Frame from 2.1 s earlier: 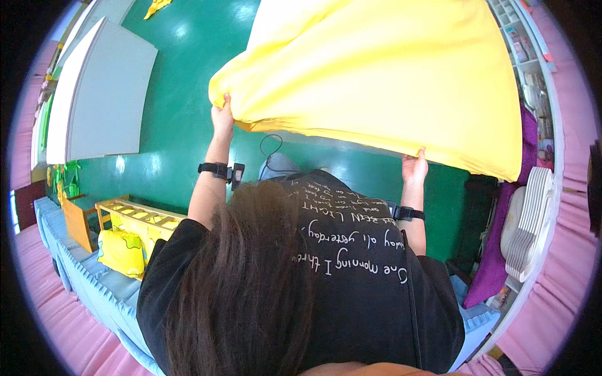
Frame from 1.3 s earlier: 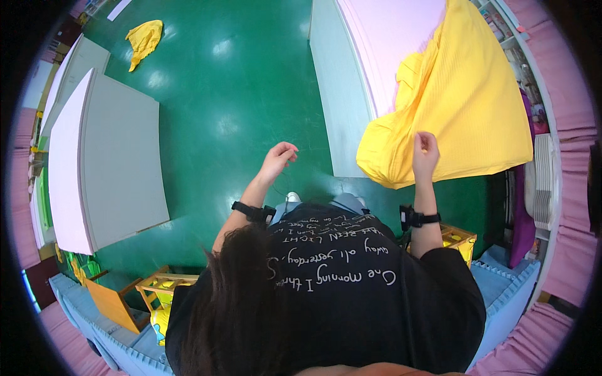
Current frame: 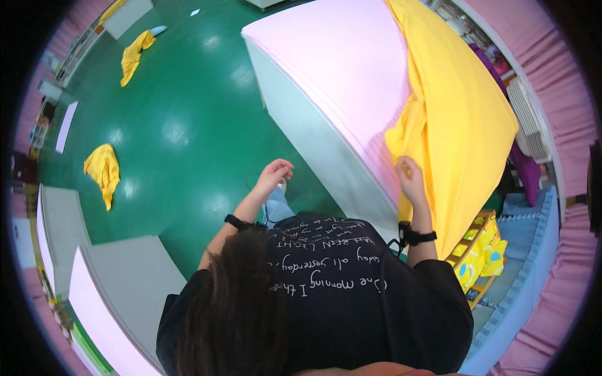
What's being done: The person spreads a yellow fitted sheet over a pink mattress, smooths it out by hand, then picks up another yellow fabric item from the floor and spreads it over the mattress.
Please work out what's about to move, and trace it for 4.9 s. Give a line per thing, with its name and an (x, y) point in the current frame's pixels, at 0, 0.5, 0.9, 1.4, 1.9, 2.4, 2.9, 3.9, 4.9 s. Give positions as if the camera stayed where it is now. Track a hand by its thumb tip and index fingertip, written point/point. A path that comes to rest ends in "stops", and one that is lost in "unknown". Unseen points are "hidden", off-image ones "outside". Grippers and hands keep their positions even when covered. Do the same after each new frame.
yellow ruffled fitted sheet: (456, 122) (437, 92) (447, 106) (446, 113) (422, 99) (412, 82) (373, 55) (393, 72) (417, 88)
left hand: (287, 168)/(291, 168) (360, 121)/(370, 127) (393, 105)/(402, 114) (369, 85)/(377, 90) (296, 82)/(311, 80) (353, 82)/(363, 94) (293, 61)/(300, 58) (327, 52)/(336, 52) (348, 73)/(353, 81)
right hand: (399, 166)/(399, 163) (386, 202)/(389, 198) (384, 206)/(387, 203) (380, 205)/(380, 202) (368, 204)/(369, 203) (363, 205)/(364, 204) (371, 199)/(371, 200) (355, 203)/(356, 201) (351, 199)/(353, 196)

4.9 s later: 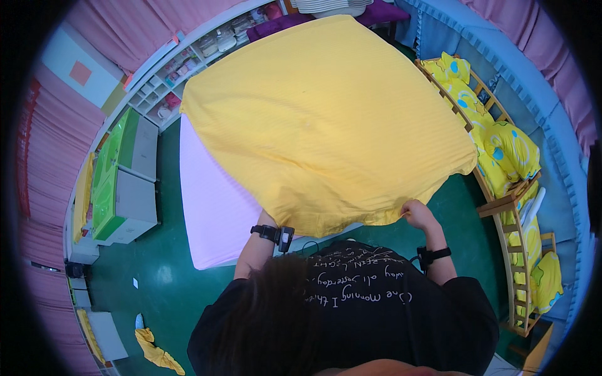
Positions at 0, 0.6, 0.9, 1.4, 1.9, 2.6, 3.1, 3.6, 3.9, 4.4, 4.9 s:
yellow ruffled fitted sheet: (325, 122) (313, 132) (280, 155) (259, 176) (253, 188) (250, 179) (240, 184) (233, 192) stops
left hand: (283, 184)/(291, 181) (214, 225)/(217, 220) (206, 272)/(206, 273) (217, 256)/(223, 254) (199, 236)/(206, 233) (196, 225)/(208, 214) (188, 243)/(194, 236) (182, 251)/(186, 243) (188, 251)/(194, 245) (201, 255)/(205, 255) (212, 262)/(217, 259)
right hand: (407, 216)/(404, 214) (407, 215)/(406, 213) (410, 207)/(409, 206) (361, 231)/(366, 227) (269, 236)/(267, 221) (273, 242)/(269, 223) (273, 242)/(269, 223) (275, 241)/(270, 224) (274, 245)/(268, 224) (280, 244)/(266, 227) (283, 248)/(267, 232)

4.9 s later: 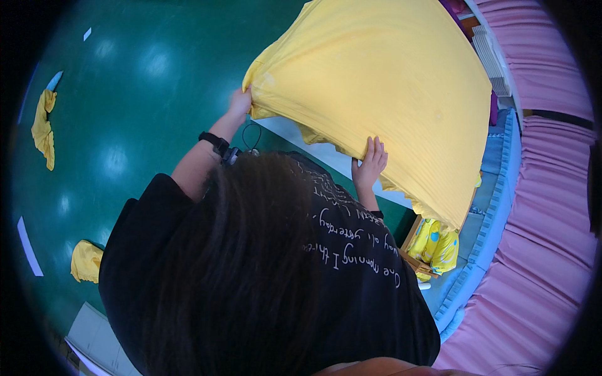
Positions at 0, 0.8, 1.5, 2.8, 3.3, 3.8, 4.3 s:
yellow ruffled fitted sheet: (386, 89) (390, 87) (385, 99) (381, 107) (389, 106) (406, 96) (409, 104)
left hand: (252, 86)/(256, 87) (255, 103)/(262, 95) (264, 111)/(268, 102) (244, 104)/(249, 98) (260, 110)/(264, 104) (250, 106)/(253, 100) (241, 96)/(244, 92)
right hand: (357, 158)/(372, 139) (351, 162)/(365, 150) (367, 161)/(360, 164) (358, 178)/(357, 171) (378, 169)/(373, 164) (370, 168)/(361, 170) (379, 176)/(371, 170)

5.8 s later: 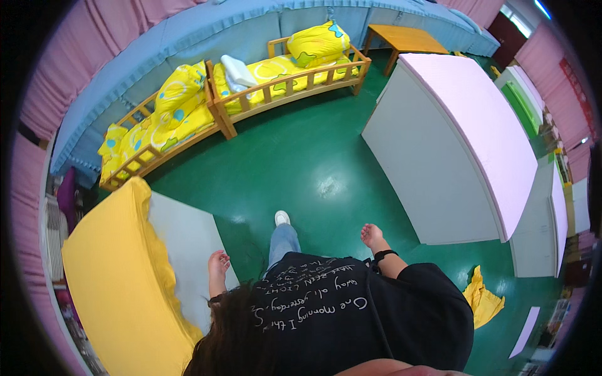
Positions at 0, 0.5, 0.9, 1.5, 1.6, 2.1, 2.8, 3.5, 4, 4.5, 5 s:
yellow ruffled fitted sheet: (482, 301) (482, 301) (482, 301) (482, 301) (482, 301) (482, 301) (482, 301) (482, 301) (482, 301) (466, 307) (475, 306)
left hand: (218, 253)/(220, 252) (230, 181)/(231, 184) (318, 146)/(318, 148) (423, 188)/(424, 189) (433, 195)/(434, 197) (477, 245)/(476, 247) (498, 270)/(496, 272) (507, 269)/(505, 271) (493, 274)/(490, 275) (475, 278)/(472, 278) (482, 282)/(482, 282)
right hand: (367, 224)/(364, 224) (377, 199)/(374, 198) (392, 296)/(390, 295) (410, 322)/(409, 320) (413, 323)/(412, 321) (426, 339)/(426, 338) (448, 357)/(448, 356) (483, 344)/(482, 343) (478, 339)/(476, 338) (461, 346)/(459, 345) (465, 342)/(463, 341)

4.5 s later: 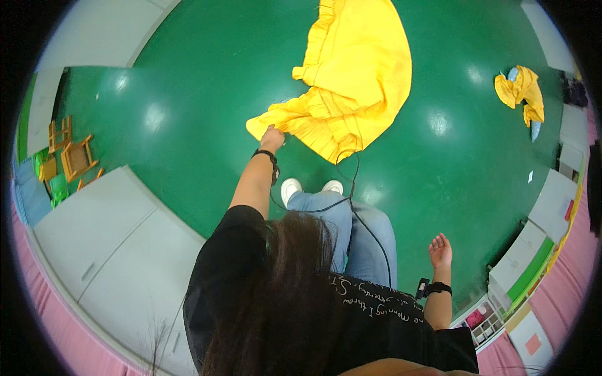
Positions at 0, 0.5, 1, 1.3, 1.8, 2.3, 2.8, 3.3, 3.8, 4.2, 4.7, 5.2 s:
yellow ruffled fitted sheet: (353, 80) (354, 65) (292, 221) (210, 358) (307, 322) outside hidden outside outside outside outside outside
left hand: (280, 133)/(280, 134) (289, 130)/(287, 128) outside outside outside outside outside outside outside outside outside outside
right hand: (444, 236)/(440, 233) (441, 231)/(436, 227) (425, 206)/(418, 198) (200, 342)/(203, 318) (340, 287)/(335, 288) unknown

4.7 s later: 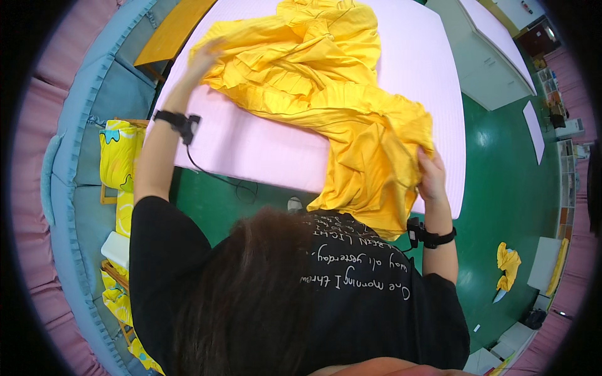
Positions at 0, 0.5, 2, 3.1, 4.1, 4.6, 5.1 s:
yellow ruffled fitted sheet: (334, 99) (314, 122) (354, 168) (238, 128) (231, 121) (221, 127) (231, 122)
left hand: (219, 52)/(218, 44) (284, 149)/(290, 143) (287, 229)/(289, 216) (120, 59)/(134, 51) (168, 173)/(172, 159) (133, 127)/(142, 126) (151, 133)/(158, 132)
right hand: (416, 149)/(411, 134) (326, 204)/(322, 189) (454, 226)/(452, 226) (260, 158)/(258, 125) (292, 176)/(294, 154) (288, 168)/(293, 149) (285, 171)/(287, 149)

